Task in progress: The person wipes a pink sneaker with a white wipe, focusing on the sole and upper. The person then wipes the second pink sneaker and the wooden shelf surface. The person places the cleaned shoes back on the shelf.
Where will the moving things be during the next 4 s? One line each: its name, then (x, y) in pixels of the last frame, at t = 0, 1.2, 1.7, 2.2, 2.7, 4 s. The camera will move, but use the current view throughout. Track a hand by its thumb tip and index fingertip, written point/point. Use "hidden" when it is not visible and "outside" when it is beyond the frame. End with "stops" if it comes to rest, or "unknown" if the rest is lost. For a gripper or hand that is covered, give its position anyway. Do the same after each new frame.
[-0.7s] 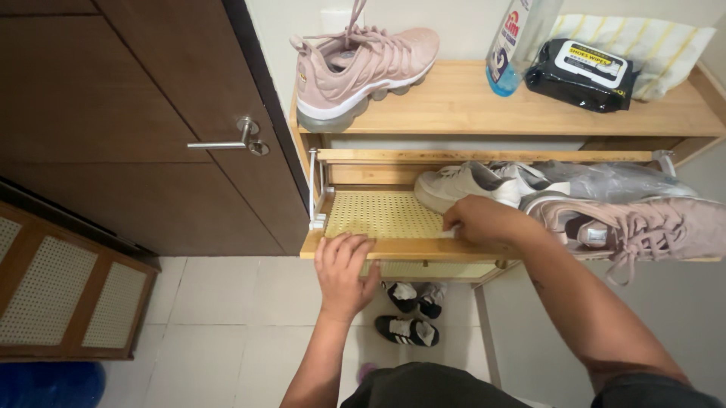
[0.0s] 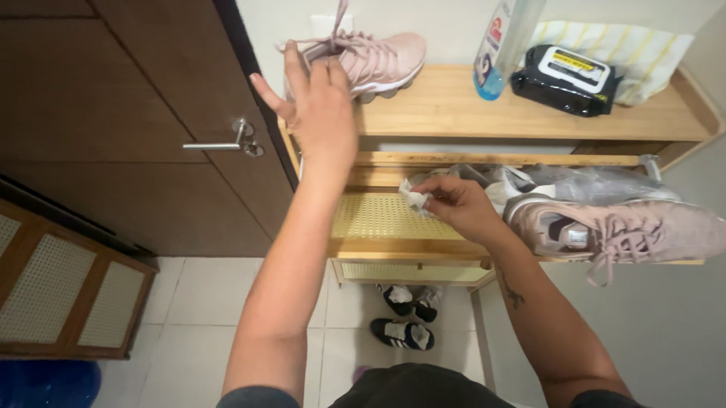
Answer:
pink sneaker: (361, 68) (357, 83) (349, 128) (336, 187) (341, 198) (347, 192)
white wipe: (415, 197) (412, 165) (349, 175) (394, 180) (441, 175) (467, 212)
left hand: (330, 86)/(328, 62) (347, 106)/(290, 78) (304, 182)/(280, 170) (324, 233)/(260, 222) (344, 215)/(294, 194) (448, 205)/(441, 179)
right hand: (427, 204)/(417, 191) (417, 176)/(412, 158) (368, 176)/(350, 171) (403, 183)/(392, 175) (443, 187)/(444, 179) (477, 228)/(472, 214)

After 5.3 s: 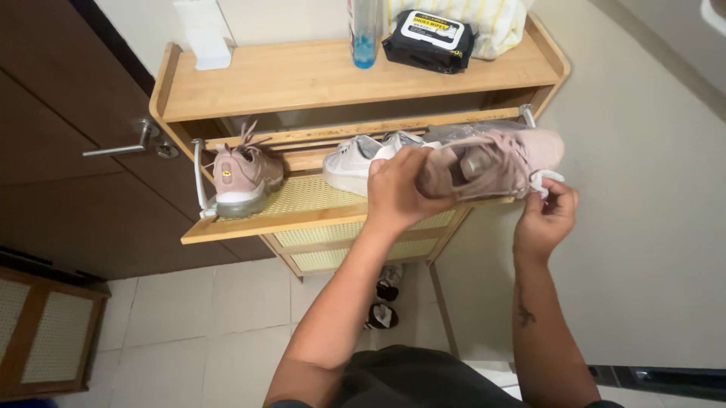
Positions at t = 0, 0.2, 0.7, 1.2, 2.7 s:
pink sneaker: (490, 164) (486, 158) (458, 157) (318, 166) (267, 189)
white wipe: (544, 181) (496, 186) (469, 185) (441, 169) (417, 156)
left hand: (454, 200)/(431, 151) (454, 182)/(421, 149) (439, 176)/(403, 155) (310, 185)/(258, 154) (332, 162)/(298, 136)
right hand: (531, 187)/(539, 182) (496, 194)/(501, 185) (472, 193)/(471, 181) (444, 181)/(445, 171) (415, 165)/(416, 157)

